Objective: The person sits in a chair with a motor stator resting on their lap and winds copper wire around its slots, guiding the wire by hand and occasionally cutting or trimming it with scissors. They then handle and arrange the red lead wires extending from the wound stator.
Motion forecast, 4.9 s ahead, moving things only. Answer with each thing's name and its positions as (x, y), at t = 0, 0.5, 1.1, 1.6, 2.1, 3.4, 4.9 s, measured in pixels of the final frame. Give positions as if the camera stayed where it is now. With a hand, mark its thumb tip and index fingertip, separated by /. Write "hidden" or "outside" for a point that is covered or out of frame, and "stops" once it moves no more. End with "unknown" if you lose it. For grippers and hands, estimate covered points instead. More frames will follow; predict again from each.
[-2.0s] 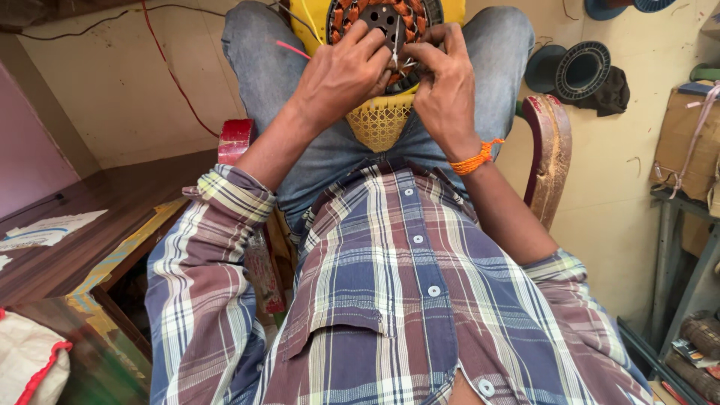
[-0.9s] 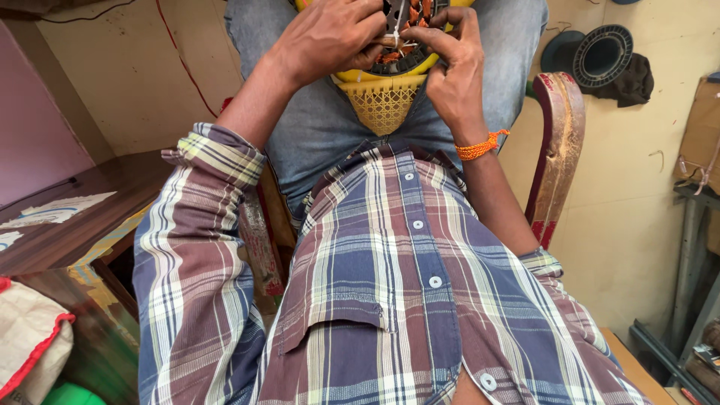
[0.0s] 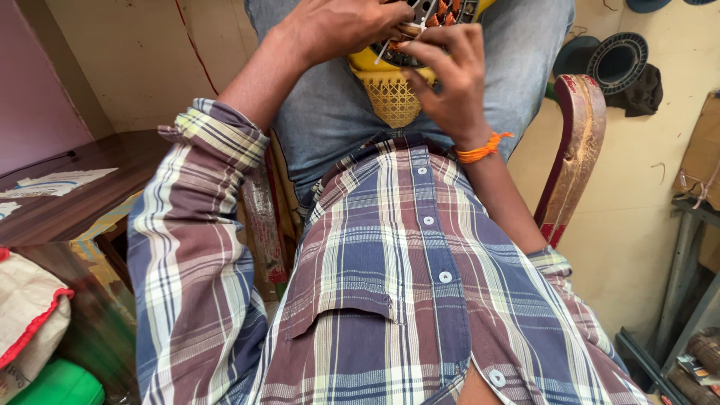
copper-wound motor stator with lead wires: (421, 11) (425, 1) outside outside outside (417, 17) (418, 19)
left hand: (398, 33)/(392, 18) (394, 20)/(419, 2) (397, 20)/outside (407, 33)/(401, 15) (412, 38)/(404, 19) (407, 54)/(410, 42) (412, 59)/(392, 27)
right hand: (411, 67)/(409, 46) (390, 62)/(396, 50) (410, 41)/(417, 32) (418, 24)/(429, 14) outside (440, 36)/(448, 36) (447, 37)/(427, 36)

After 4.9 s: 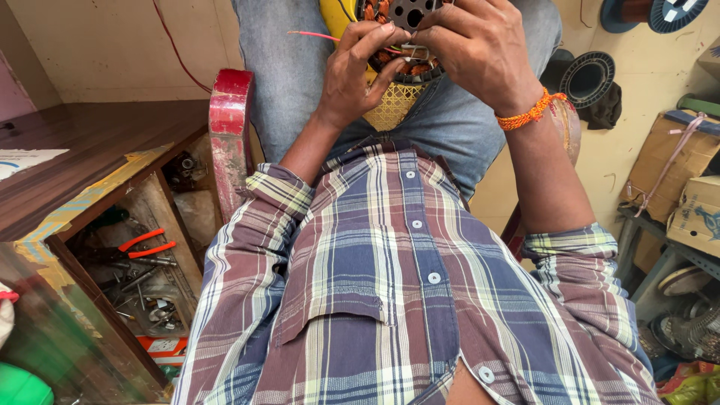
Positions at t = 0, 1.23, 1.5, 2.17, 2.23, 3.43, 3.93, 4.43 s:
copper-wound motor stator with lead wires: (414, 23) (427, 15) (426, 20) (424, 16) (423, 16) (398, 33) (394, 37) (411, 23)
left hand: (404, 61)/(388, 29) (414, 62)/(393, 8) (409, 59)/(401, 10) (405, 51)/outside (405, 50)/outside (394, 35)/(389, 27) (393, 37)/(389, 29) (409, 45)/(399, 27)
right hand: (441, 44)/(422, 41) (433, 58)/(434, 60) (458, 27)/(461, 25) (428, 30)/(439, 29) (430, 25)/(442, 26) unknown

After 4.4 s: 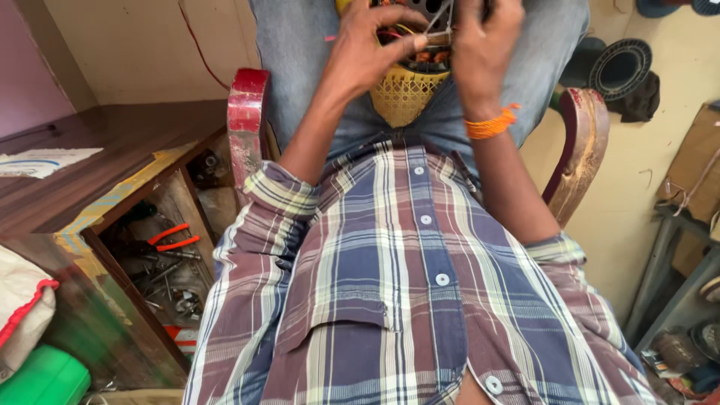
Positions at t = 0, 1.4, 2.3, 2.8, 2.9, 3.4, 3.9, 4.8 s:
copper-wound motor stator with lead wires: (425, 18) (433, 13) (428, 12) (419, 23) (425, 14) (435, 17) outside outside
left hand: (422, 41)/(412, 23) (443, 23)/outside (417, 27)/(411, 11) (417, 31)/(413, 20) (412, 39)/(410, 14) (401, 18)/outside (376, 28)/(373, 8) (329, 63)/(328, 52)
right hand: outside/(477, 4) outside (429, 11)/(437, 5) unknown

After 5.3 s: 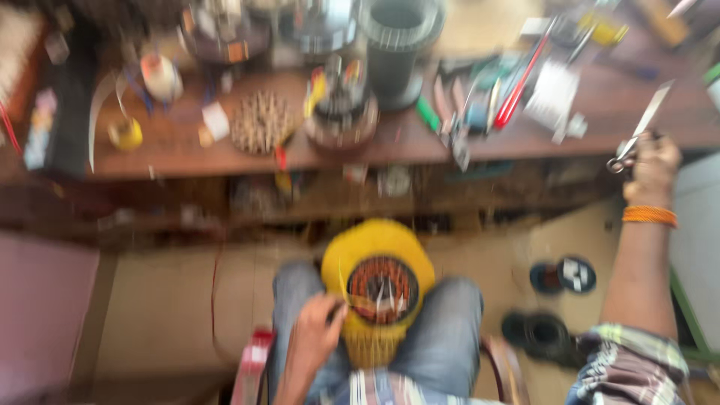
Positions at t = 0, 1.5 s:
metal scissors: (640, 128) (406, 346)
left hand: (342, 310)/(339, 304) (374, 299)/(376, 291)
right hand: (640, 128)/(637, 123) (408, 360)/(399, 340)

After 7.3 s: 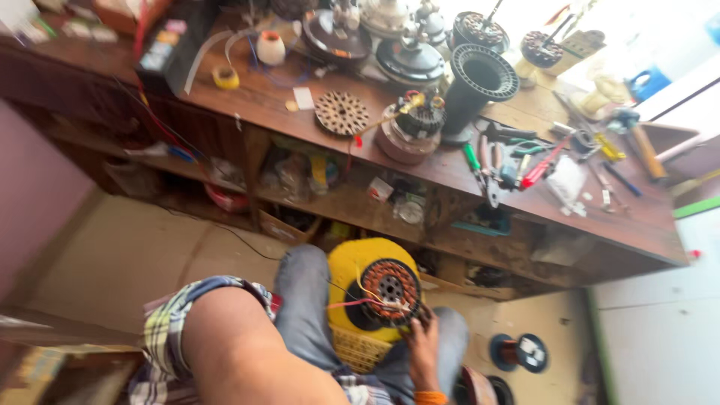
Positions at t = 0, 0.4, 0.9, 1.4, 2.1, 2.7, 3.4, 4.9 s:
copper-wound motor stator with lead wires: (389, 291) (387, 286) (386, 287) (388, 278) (392, 258) (389, 256) (386, 259) (391, 262)
left hand: (488, 158)/(524, 144) outside unknown
right hand: (417, 315)/(425, 299) (411, 313)/(423, 297) (407, 321)/(415, 307) (417, 299)/(416, 286) (395, 308)/(388, 302) (394, 298)/(374, 289) (409, 312)/(397, 304) (403, 332)/(407, 325)

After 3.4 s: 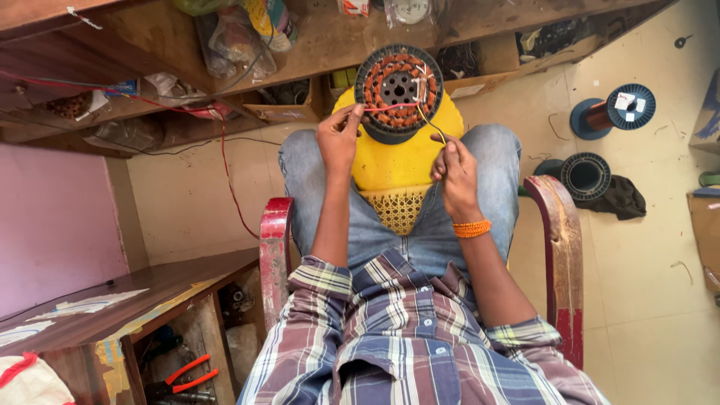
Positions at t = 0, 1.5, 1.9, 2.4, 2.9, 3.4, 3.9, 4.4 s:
long red test lead: (223, 146) (223, 146) (223, 146) (223, 146) (223, 146) (223, 146) outside (59, 45)
left hand: (359, 106)/(361, 103) (385, 152)/(370, 127) (369, 133)/(371, 125) (365, 123)/(373, 128) (98, 105)/(106, 105) outside (86, 49)/(82, 41) (228, 49)/(231, 44)
right hand: (448, 140)/(432, 136) (451, 161)/(454, 151) (466, 154)/(462, 148) (478, 148)/(475, 133) (479, 137)/(465, 134) (457, 129)/(447, 123) (441, 131)/(434, 125) (491, 133)/(485, 123)

